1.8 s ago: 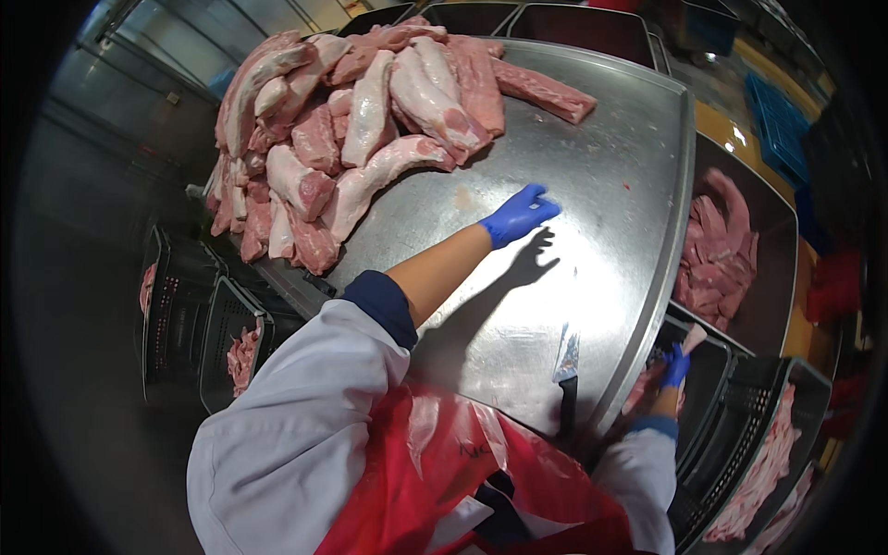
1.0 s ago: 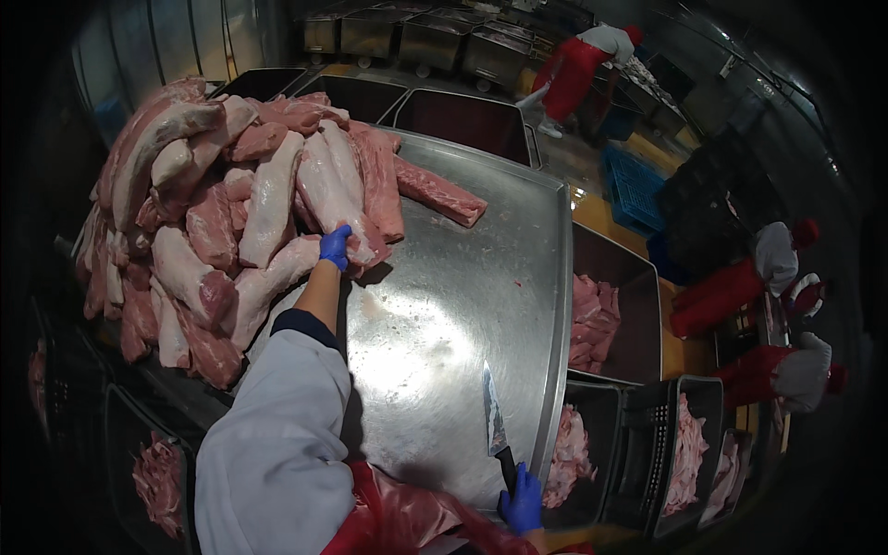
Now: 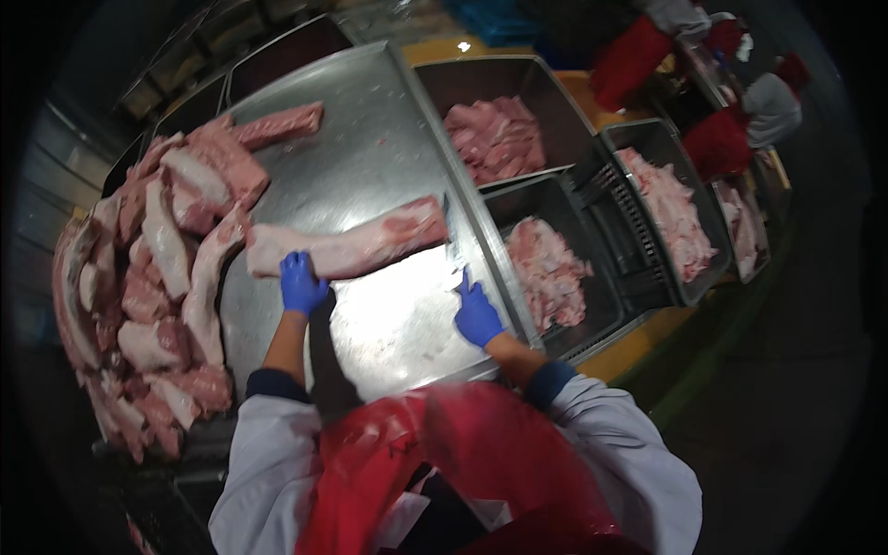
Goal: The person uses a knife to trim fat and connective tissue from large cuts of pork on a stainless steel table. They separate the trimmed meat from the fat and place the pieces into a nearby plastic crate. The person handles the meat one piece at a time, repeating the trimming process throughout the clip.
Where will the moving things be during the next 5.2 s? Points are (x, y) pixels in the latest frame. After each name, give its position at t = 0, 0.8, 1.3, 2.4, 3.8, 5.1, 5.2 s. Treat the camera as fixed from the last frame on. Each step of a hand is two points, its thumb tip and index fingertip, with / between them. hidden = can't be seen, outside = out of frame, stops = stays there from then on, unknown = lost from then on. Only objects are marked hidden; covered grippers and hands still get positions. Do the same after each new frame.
long pork loin: (347, 250) (402, 267) (367, 259) (329, 308) (314, 254) (354, 262) (354, 262)
black-handled butcher knife: (455, 257) (507, 275) (515, 277) (512, 262) (411, 180) (380, 400) (383, 411)
black-handled honing steel: hidden hidden hidden (226, 415) (226, 415) (321, 416) (325, 421)
left hand: (326, 279)/(308, 259) (392, 258)/(367, 233) (335, 266)/(321, 231) (331, 278)/(277, 269) (346, 235)/(307, 218) (354, 441)/(358, 446) (356, 445)/(358, 449)
right hand: (463, 312)/(470, 270) (514, 330)/(514, 310) (516, 332)/(516, 318) (515, 319)/(514, 309) (403, 186)/(403, 187) (409, 403)/(368, 384) (405, 407)/(365, 391)

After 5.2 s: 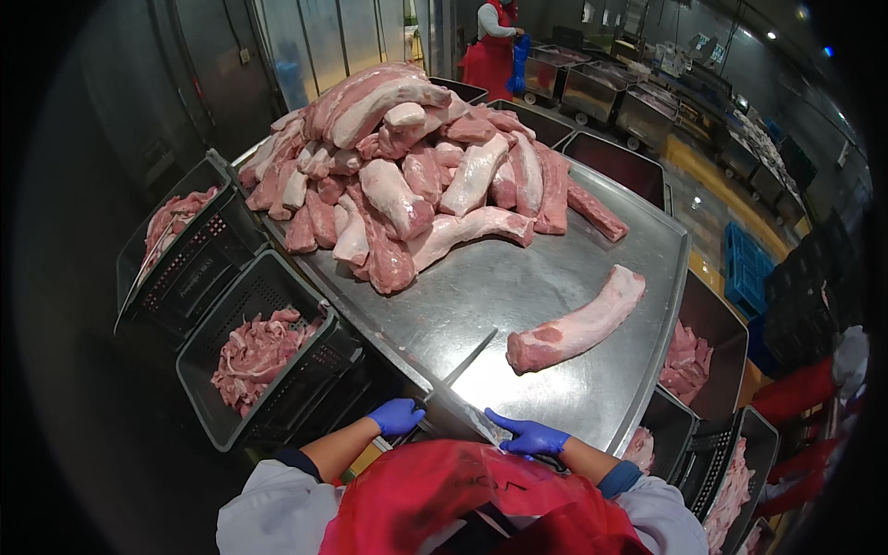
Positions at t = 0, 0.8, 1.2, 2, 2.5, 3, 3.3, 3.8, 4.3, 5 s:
long pork loin: (586, 329) (586, 329) (586, 329) (586, 329) (586, 329) (586, 329) (586, 329) (586, 329) (605, 325) (599, 330)
black-handled butcher knife: (472, 420) (486, 292) (452, 345) (422, 328) (480, 365) (536, 394) (595, 437) (610, 442) (701, 396) (646, 352)
black-handled honing steel: (450, 379) (391, 353) (348, 332) (380, 379) (328, 322) (341, 300) (361, 300) hidden hidden hidden
left hand: (425, 414)/(416, 417) (402, 405)/(393, 411) (343, 374)/(348, 385) (323, 404)/(327, 392) (342, 360)/(342, 363) (380, 325)/(384, 324) (396, 307)/(396, 308) (407, 212)/(380, 198) (550, 360)/(550, 315) (607, 317)/(608, 279)
right hand: (499, 433)/(488, 397) (478, 322)/(500, 293) (459, 380)/(451, 350) (432, 384)/(438, 372) (488, 404)/(482, 410) (535, 429)/(528, 434) (583, 457)/(576, 458) (608, 456)/(599, 464) (686, 407)/(682, 407) (635, 353)/(632, 354)

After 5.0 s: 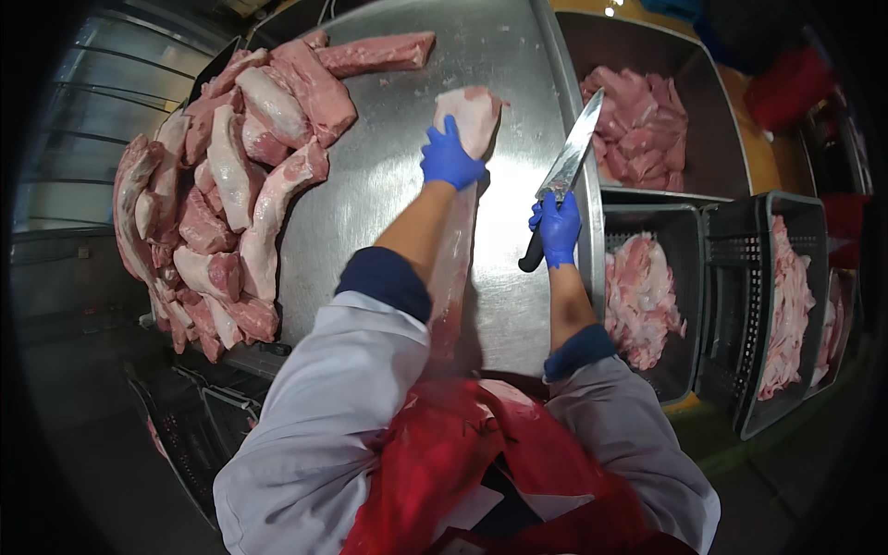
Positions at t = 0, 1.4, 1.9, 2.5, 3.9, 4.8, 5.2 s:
long pork loin: (455, 222) (435, 202) (434, 208) (438, 237) (402, 287) (393, 302) (393, 302)
black-handled butcher knife: (563, 173) (489, 158) (481, 180) (471, 267) (618, 328) (430, 296) (465, 362)
reddish strip of pork trimming: hidden hidden hidden hidden hidden (341, 233) (282, 326)
left hand: (477, 167)/(442, 120) (452, 134)/(442, 103) (450, 143)/(439, 111) (450, 161)/(443, 129) (389, 284)/(366, 246) (322, 184)/(328, 175) (224, 286)/(220, 279)
right hand: (547, 187)/(545, 188) (487, 152)/(487, 114) (477, 186)/(482, 145) (474, 273)/(484, 225) (614, 360)/(633, 313) (446, 302)/(415, 271) (493, 370)/(454, 335)

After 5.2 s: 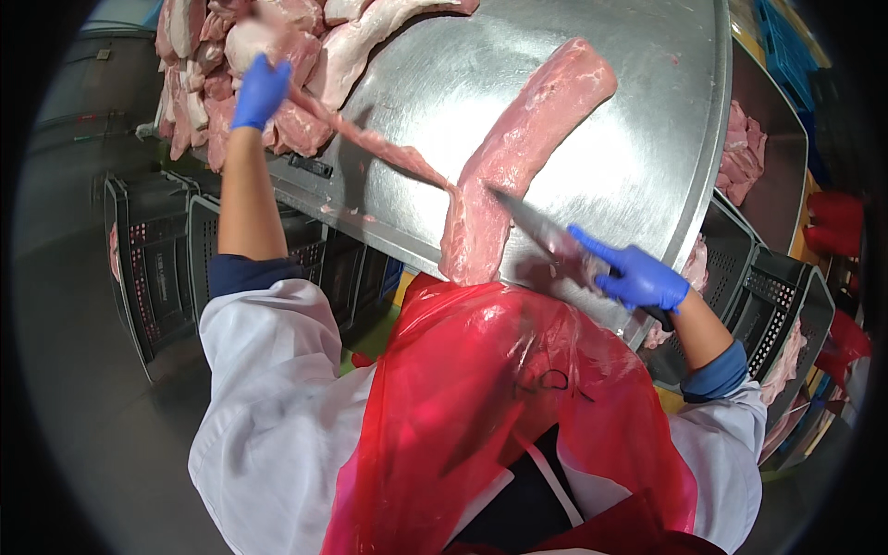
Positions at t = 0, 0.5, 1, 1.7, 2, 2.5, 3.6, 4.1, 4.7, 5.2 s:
long pork loin: (508, 160) (508, 160) (508, 160) (508, 160) (508, 160) (515, 127) (566, 162) (563, 155) (567, 159) (547, 150)
black-handled butcher knife: (572, 253) (498, 207) (503, 243) (520, 263) (596, 226) (657, 288) (671, 318) (643, 225) (605, 253) (588, 207)
reddish strip of pork trimming: (354, 133) (395, 176) (400, 201) (144, 332) (239, 334) hidden hidden hidden hidden hidden
long pale strip of pork fat: hidden hidden hidden hidden hidden hidden hidden hidden (650, 183) (676, 191)
left hand: (308, 58)/(304, 51) (431, 189)/(429, 181) (393, 203)/(390, 197) (125, 343)/(122, 335) (210, 292)/(186, 284) (502, 148)/(495, 121) (625, 223)/(625, 214) (635, 194)/(636, 188) (660, 178)/(656, 172) (683, 179)/(678, 181)
right hand: (599, 272)/(570, 220) (506, 218)/(481, 177) (531, 254)/(481, 223) (557, 282)/(521, 242) (611, 269)/(612, 215) (641, 330)/(668, 291) (655, 340)/(686, 315) (631, 250)/(663, 222) (599, 261)/(624, 224) (581, 203)/(602, 177)

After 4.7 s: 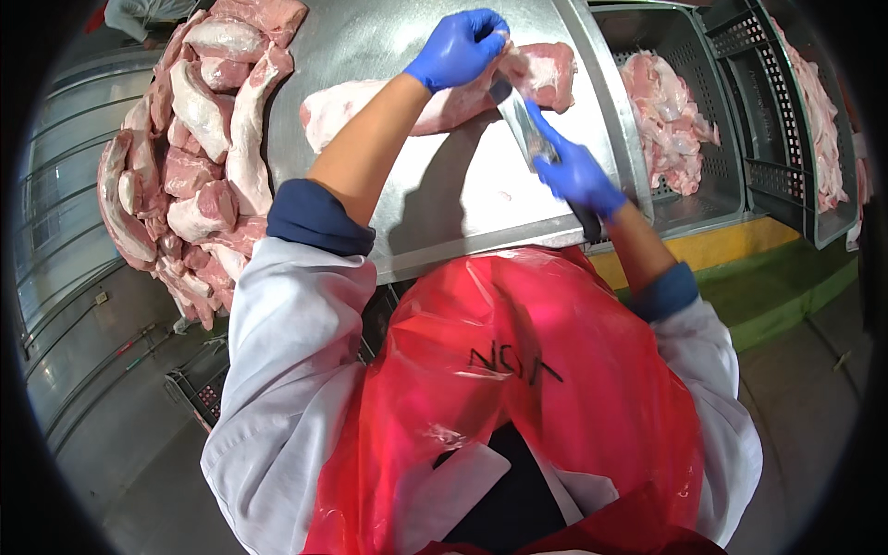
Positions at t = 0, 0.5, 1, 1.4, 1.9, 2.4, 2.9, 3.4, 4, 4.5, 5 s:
long pork loin: (437, 100) (422, 108) (422, 108) (422, 108) (422, 108) (422, 108) (422, 108) (422, 108) (437, 121) stops
black-handled butcher knife: (533, 143) (487, 119) (451, 157) (413, 137) (380, 137) (351, 163) (347, 200) (370, 215) (586, 60) (564, 96) (673, 39)
long pale strip of pork fat: (502, 50) (516, 32) (449, 86) (376, 103) (328, 104) (295, 123) (165, 208) outside hidden hidden hidden
left hand: (502, 36)/(499, 37) (507, 16)/(510, 23) (507, 25)/(510, 28) outside outside (192, 2)/outside (171, 140)/(182, 110) unknown
right hand: (533, 154)/(526, 103) (473, 122)/(479, 84) (444, 157)/(458, 113) (414, 156)/(419, 116) (383, 162)/(381, 118) (346, 175)/(356, 169) (348, 205)/(339, 169) (387, 225)/(353, 186) (575, 77)/(598, 32) (571, 127)/(577, 81) (653, 54)/(683, 9)

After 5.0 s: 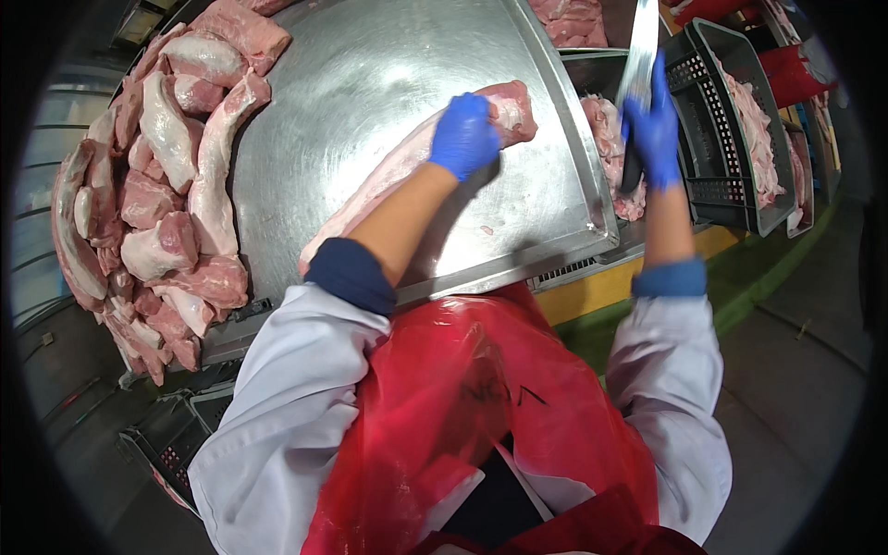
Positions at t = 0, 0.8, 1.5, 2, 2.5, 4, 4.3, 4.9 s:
long pork loin: (413, 162) (425, 159) (420, 161) (406, 174) (406, 174) (406, 174) (406, 174) (398, 175)
black-handled butcher knife: (637, 83) (514, 143) (490, 156) (473, 147) (447, 218) (362, 272) (349, 270) (507, 102)
thin strip of pork fat and sinew: hidden hidden (474, 78) (461, 85) (396, 108) hidden hidden hidden
left hand: (496, 123)/(485, 112) (490, 95)/(481, 105) (476, 59)/(478, 65) (467, 37)/(470, 45) (384, 13)/(389, 20) unknown
right hand: (620, 97)/(646, 58) (512, 164)/(517, 114) (486, 166)/(485, 123) (467, 160)/(462, 114) (459, 231)/(446, 183) (379, 283)/(348, 245) (372, 288)/(343, 248) (513, 115)/(508, 70)

